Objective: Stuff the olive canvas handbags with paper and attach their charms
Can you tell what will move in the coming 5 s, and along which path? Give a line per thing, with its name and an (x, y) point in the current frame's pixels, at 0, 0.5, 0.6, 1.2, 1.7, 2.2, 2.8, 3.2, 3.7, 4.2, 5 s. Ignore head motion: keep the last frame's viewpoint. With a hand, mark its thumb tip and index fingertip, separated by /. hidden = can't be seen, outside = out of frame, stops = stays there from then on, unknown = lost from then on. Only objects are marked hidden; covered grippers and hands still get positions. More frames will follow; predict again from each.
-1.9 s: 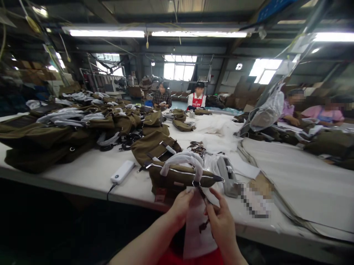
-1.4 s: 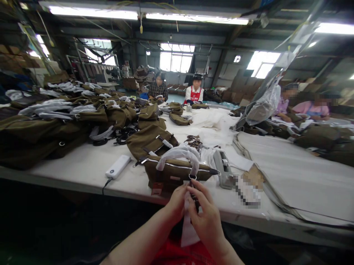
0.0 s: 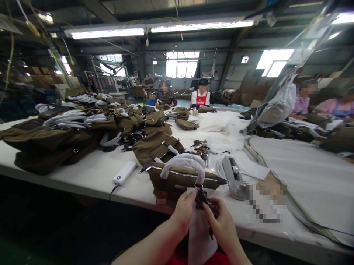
brown charm with tassel: (203, 201) (205, 203) (204, 205) (203, 209) (191, 216) hidden hidden hidden hidden hidden hidden
white tissue wrapping sheet: (200, 230) (202, 232) (199, 229) (206, 219) (193, 220) (189, 217) (186, 214) (188, 218) (194, 199) (185, 217) (186, 212)
left hand: (199, 191)/(202, 192) (198, 187)/(201, 192) (201, 189)/(202, 191) (203, 193)/(200, 189) (199, 192)/(200, 192) (198, 198)/(200, 193) (190, 194)/(191, 197) (192, 187)/(189, 194) (189, 194)/(195, 188) (192, 192)/(196, 201) (194, 193)/(194, 200)
right hand: (203, 203)/(206, 201) (204, 205)/(202, 202) (202, 208)/(201, 207) (221, 203)/(221, 204) (196, 197)/(194, 200) (198, 192)/(202, 196) (192, 191)/(197, 199) (192, 191)/(194, 195) (192, 192)/(194, 195) (193, 189)/(192, 198) (250, 182)/(247, 187)

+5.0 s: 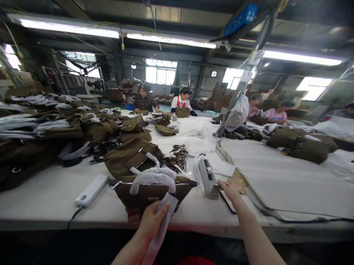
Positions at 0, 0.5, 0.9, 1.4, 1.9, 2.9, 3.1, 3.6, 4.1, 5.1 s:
white tissue wrapping sheet: (161, 225) (162, 223) (161, 225) (159, 226) (156, 238) (158, 218) (159, 218) (154, 214) (151, 213) (156, 215)
right hand: (220, 181)/(219, 186) (218, 185)/(218, 188) (208, 195)/(208, 198) (168, 200)/(173, 210) (173, 202)/(174, 220) (156, 214)/(159, 224) (159, 212)/(161, 224) (152, 216)/(152, 220) (159, 197)/(158, 202) (164, 197)/(162, 204)

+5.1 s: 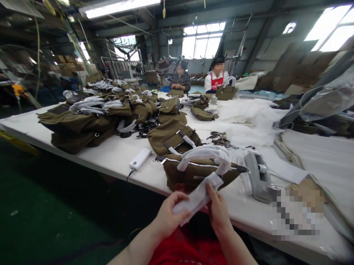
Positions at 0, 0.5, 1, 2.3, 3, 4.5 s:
white tissue wrapping sheet: (198, 198) (203, 202) (205, 203) (203, 198) (207, 202) (219, 197)
left hand: (193, 211)/(189, 200) (199, 216)/(198, 214) (203, 220)/(201, 216) (199, 214)/(196, 212) (198, 213)/(201, 212) (163, 170)/(163, 166)
right hand: (207, 184)/(203, 190) (262, 186)/(257, 190) unknown

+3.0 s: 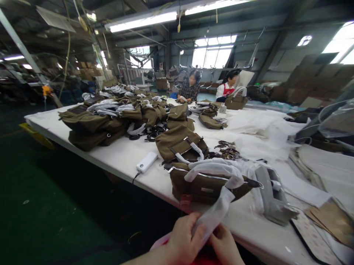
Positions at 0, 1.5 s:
white tissue wrapping sheet: (213, 215) (228, 211)
left hand: (205, 225)/(208, 225) (168, 175)/(169, 172)
right hand: (201, 227)/(203, 230) (242, 207)/(246, 193)

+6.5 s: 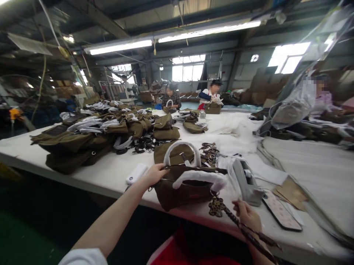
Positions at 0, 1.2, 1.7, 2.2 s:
olive canvas handbag with wrapped handles: (187, 187) (194, 187) (199, 192) (196, 191)
black bundled shoulder strap: hidden hidden (153, 155) (145, 148)
left hand: (170, 168)/(170, 169) (194, 198)/(196, 195) (150, 150)/(150, 153) (159, 155)/(153, 154)
right hand: (237, 199)/(233, 205) (211, 205)/(206, 202) (220, 192)/(219, 187) (214, 190)/(214, 187)

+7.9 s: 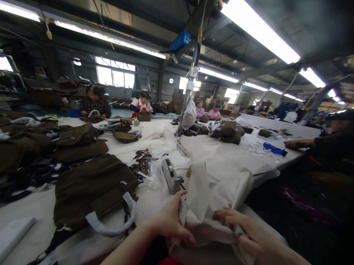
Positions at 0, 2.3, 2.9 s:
large sheet of stuffing paper: (221, 195) (156, 207) (150, 211)
left hand: (192, 244)/(188, 196) (83, 207)/(106, 193) outside
right hand: (237, 236)/(225, 229) outside/(129, 249) outside

